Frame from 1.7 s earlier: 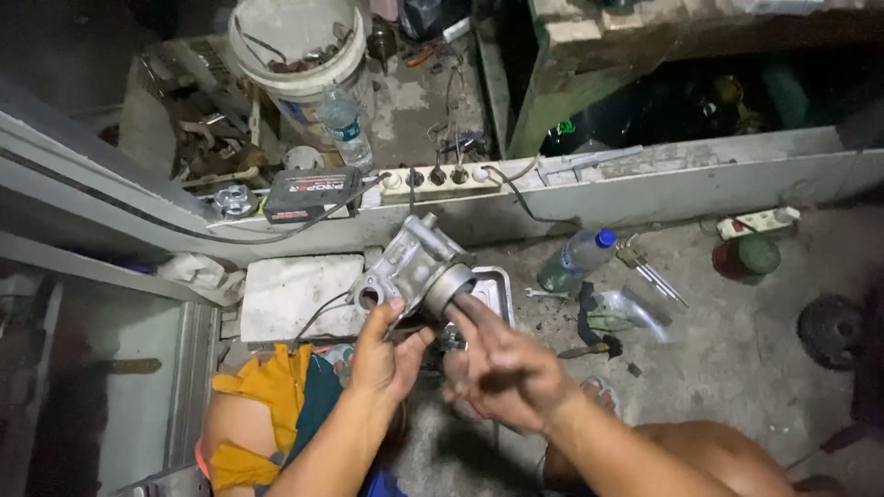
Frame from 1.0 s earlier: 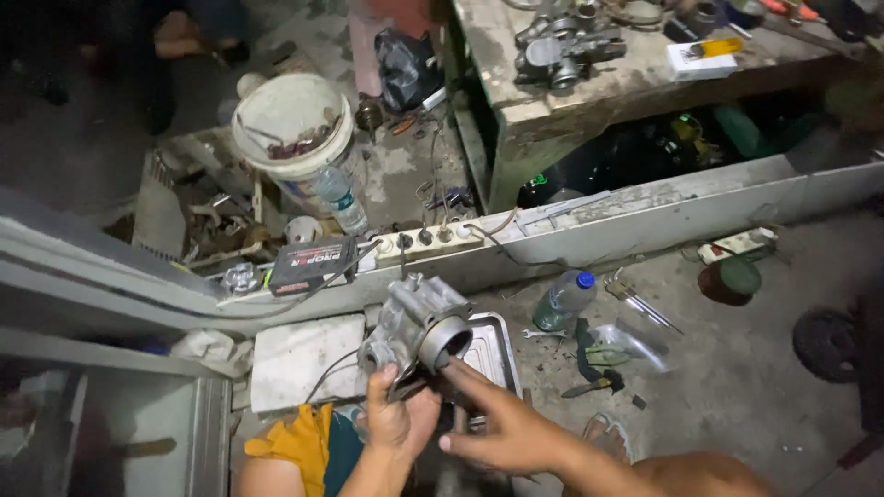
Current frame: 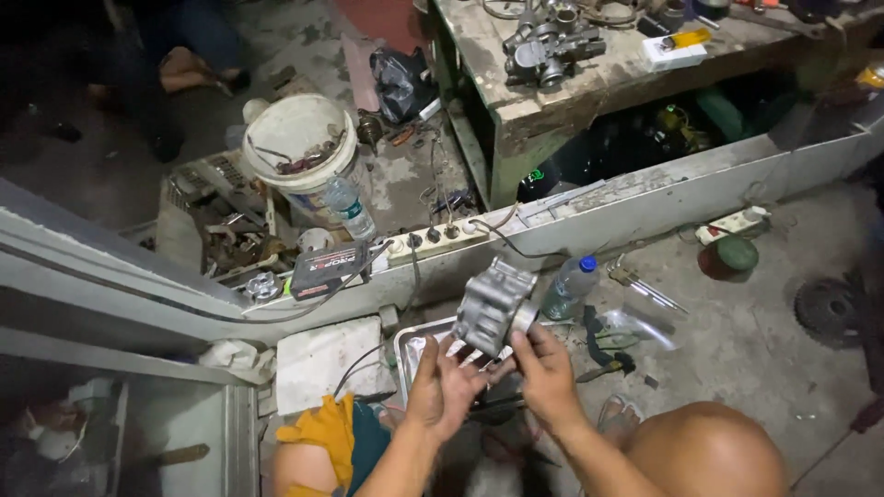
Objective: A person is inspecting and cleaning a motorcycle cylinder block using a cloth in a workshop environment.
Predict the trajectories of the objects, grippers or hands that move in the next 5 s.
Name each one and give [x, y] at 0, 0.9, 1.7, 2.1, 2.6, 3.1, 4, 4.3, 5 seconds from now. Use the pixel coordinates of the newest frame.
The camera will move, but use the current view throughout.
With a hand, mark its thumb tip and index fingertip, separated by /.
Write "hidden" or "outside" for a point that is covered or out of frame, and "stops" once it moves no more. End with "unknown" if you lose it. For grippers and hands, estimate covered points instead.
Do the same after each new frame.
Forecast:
silver motorcycle cylinder block: [495, 309] [432, 329] [436, 333] [434, 335] [433, 333] [432, 332] [436, 335] stops
left hand: [429, 336]/[467, 326] [401, 334]/[417, 320] [392, 335]/[419, 317] [391, 337]/[416, 319] [395, 332]/[416, 321] [394, 322]/[424, 324] [396, 330]/[420, 334] [397, 333]/[423, 335] [399, 327]/[420, 325]
right hand: [513, 334]/[503, 331] [472, 411]/[455, 369] [479, 422]/[457, 377] [481, 423]/[457, 376] [472, 439]/[457, 374] [469, 436]/[455, 373] [493, 419]/[457, 369] [488, 407]/[458, 365] [483, 440]/[458, 378]

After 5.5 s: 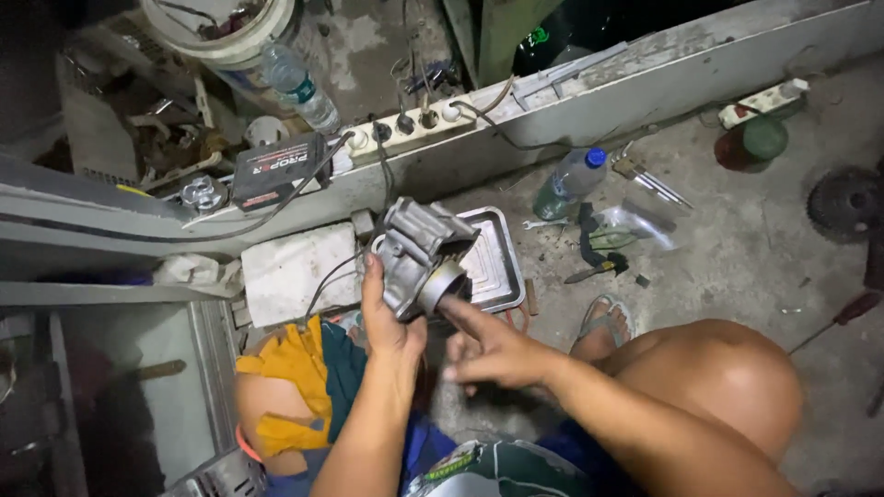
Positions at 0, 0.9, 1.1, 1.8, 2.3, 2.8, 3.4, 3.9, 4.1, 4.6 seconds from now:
silver motorcycle cylinder block: [424, 257] [424, 263] [417, 256] [375, 265] [379, 264] [409, 262] [386, 257] [381, 264] [385, 267] [425, 268]
small dark piece of abrasive cloth: hidden hidden hidden [490, 259] [473, 277] hidden hidden [472, 302] [488, 277] hidden
left hand: [370, 244]/[397, 235] [373, 258]/[400, 253] [371, 256]/[399, 244] [324, 279]/[374, 268] [327, 273]/[370, 261] [366, 258]/[392, 252] [332, 268]/[377, 248] [325, 281]/[376, 268] [333, 276]/[377, 269] [376, 256]/[408, 267]
right hand: [456, 381]/[442, 309] [454, 375]/[438, 315] [491, 309]/[442, 281] [494, 269]/[500, 252] [457, 282]/[463, 302] [463, 330]/[452, 304] [474, 385]/[413, 306] [487, 299]/[473, 306] [501, 248]/[500, 285] [449, 298]/[480, 238]

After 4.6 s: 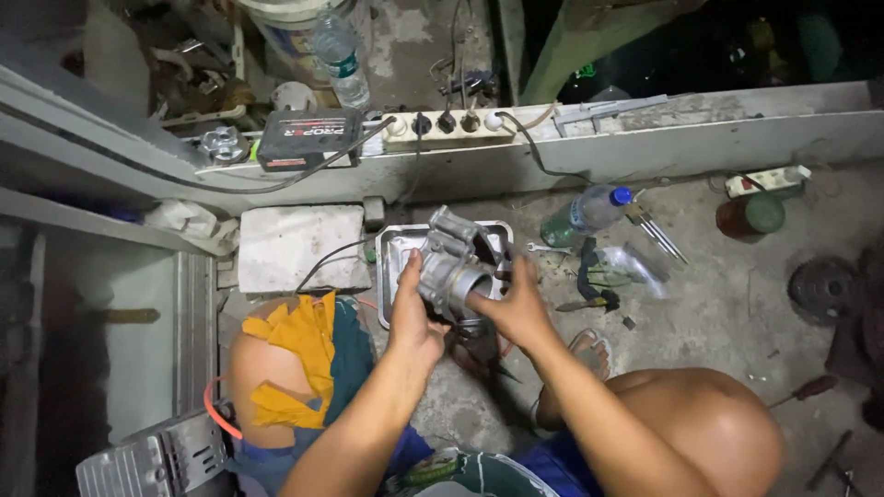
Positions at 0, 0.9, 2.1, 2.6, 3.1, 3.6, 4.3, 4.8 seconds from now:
silver motorcycle cylinder block: [456, 264] [435, 255] [452, 262] [493, 262] [484, 269] [479, 264] [458, 266] [470, 282]
left hand: [415, 242]/[435, 259] [397, 249]/[417, 252] [406, 281]/[413, 248] [445, 300]/[428, 227] [413, 252]/[476, 259] [454, 283]/[450, 249] [397, 270]/[448, 245] [399, 277]/[465, 255]
right hand: [469, 298]/[510, 248] [470, 324]/[459, 297] [501, 339]/[454, 299] [523, 297]/[495, 298] [507, 314]/[515, 316] [524, 304]/[533, 289] [575, 267]/[562, 251] [562, 273]/[552, 264]

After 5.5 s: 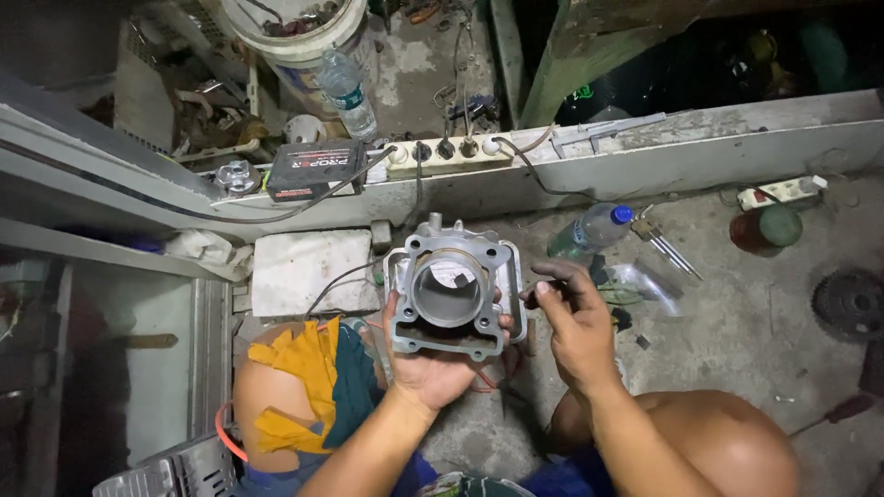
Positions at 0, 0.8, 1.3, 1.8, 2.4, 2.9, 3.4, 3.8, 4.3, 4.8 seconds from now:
silver motorcycle cylinder block: [450, 290] [440, 297] [448, 284] [423, 298] [429, 290] [484, 311] [543, 337] [557, 351] [534, 328] [531, 333]
small dark piece of abrasive cloth: [548, 268] hidden hidden [483, 306] [572, 307] hidden hidden hidden hidden hidden
left hand: [392, 293]/[467, 275] [373, 311]/[425, 274] [384, 299]/[429, 273] [376, 311]/[411, 288] [391, 319]/[404, 269] [519, 391]/[439, 288] [568, 439]/[499, 378] [579, 463]/[534, 393] [573, 431]/[536, 358] [547, 468]/[519, 467]
right hand: [543, 283]/[538, 266] [563, 246]/[619, 253] [541, 258]/[555, 225] [505, 361]/[486, 313] [570, 284]/[583, 311] [563, 269]/[492, 252] [604, 275]/[536, 268] [605, 318]/[536, 277] [586, 284]/[539, 264] [581, 275]/[525, 265]

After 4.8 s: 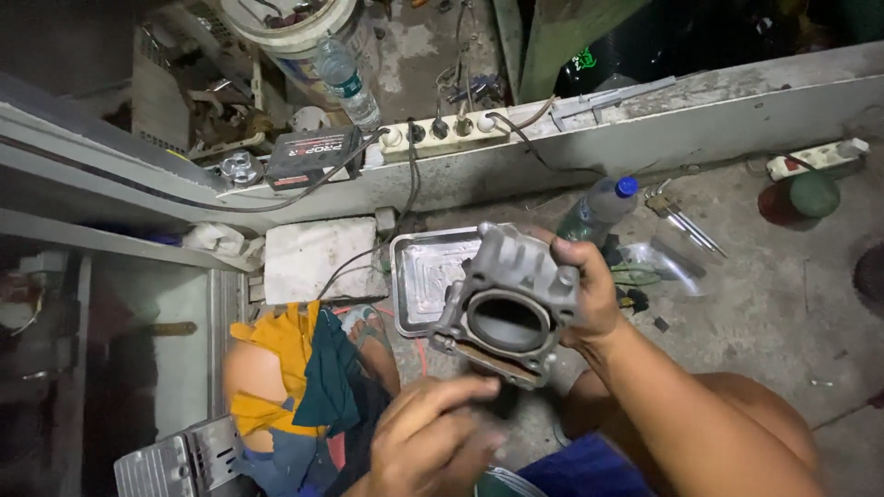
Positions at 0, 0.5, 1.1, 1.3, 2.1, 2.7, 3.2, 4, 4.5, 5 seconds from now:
silver motorcycle cylinder block: [510, 304] [500, 298] [488, 299] [512, 298] [497, 320] [481, 311] [504, 283] [533, 307] [524, 292] [525, 305]
left hand: [504, 431]/[479, 432] [546, 432]/[503, 322] [380, 338]/[462, 314] [374, 348]/[462, 321] [481, 323]/[470, 204] [480, 297]/[394, 200] [483, 314]/[444, 273] [427, 409]/[530, 300] [408, 362]/[498, 291] [432, 353]/[504, 321]
right hand: [560, 242]/[503, 235] [541, 276]/[499, 240] [534, 279]/[498, 241] [561, 264]/[516, 234] [523, 248]/[511, 280] [511, 263]/[486, 266] [552, 250]/[524, 224] [564, 234]/[550, 263] [550, 223]/[532, 242] [544, 242]/[532, 263]

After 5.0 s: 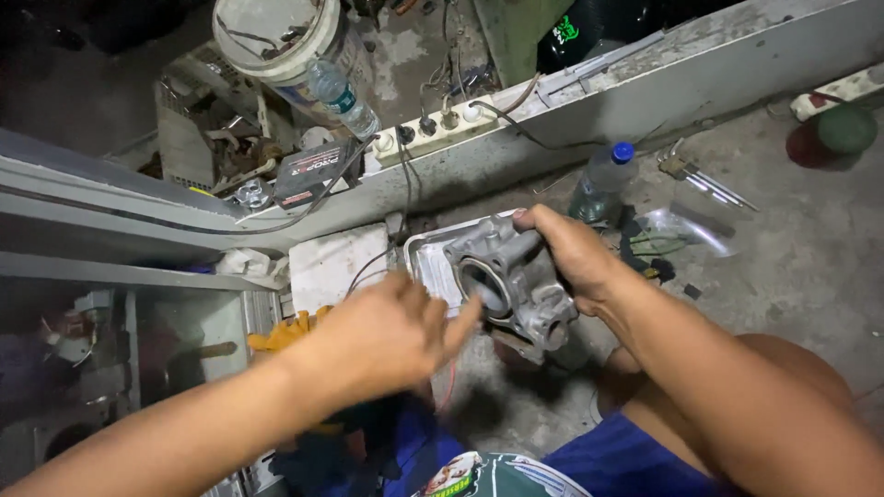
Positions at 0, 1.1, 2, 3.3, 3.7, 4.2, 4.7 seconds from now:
silver motorcycle cylinder block: [510, 283] [524, 266] [506, 260] [467, 254] [387, 222] [346, 224] [332, 218]
small dark piece of abrasive cloth: hidden hidden hidden [536, 228] [565, 165] [516, 267] hidden
left hand: [418, 338]/[481, 298] [405, 344]/[437, 331] [446, 235]/[435, 203] [459, 261]/[464, 245] [385, 216]/[388, 222] [341, 210]/[349, 220] [322, 224]/[324, 220]
right hand: [519, 218]/[512, 240] [563, 190]/[543, 202] [566, 206]/[542, 228] [520, 198]/[518, 223] [575, 140]/[590, 149] [507, 277]/[516, 271] [469, 251]/[471, 250]

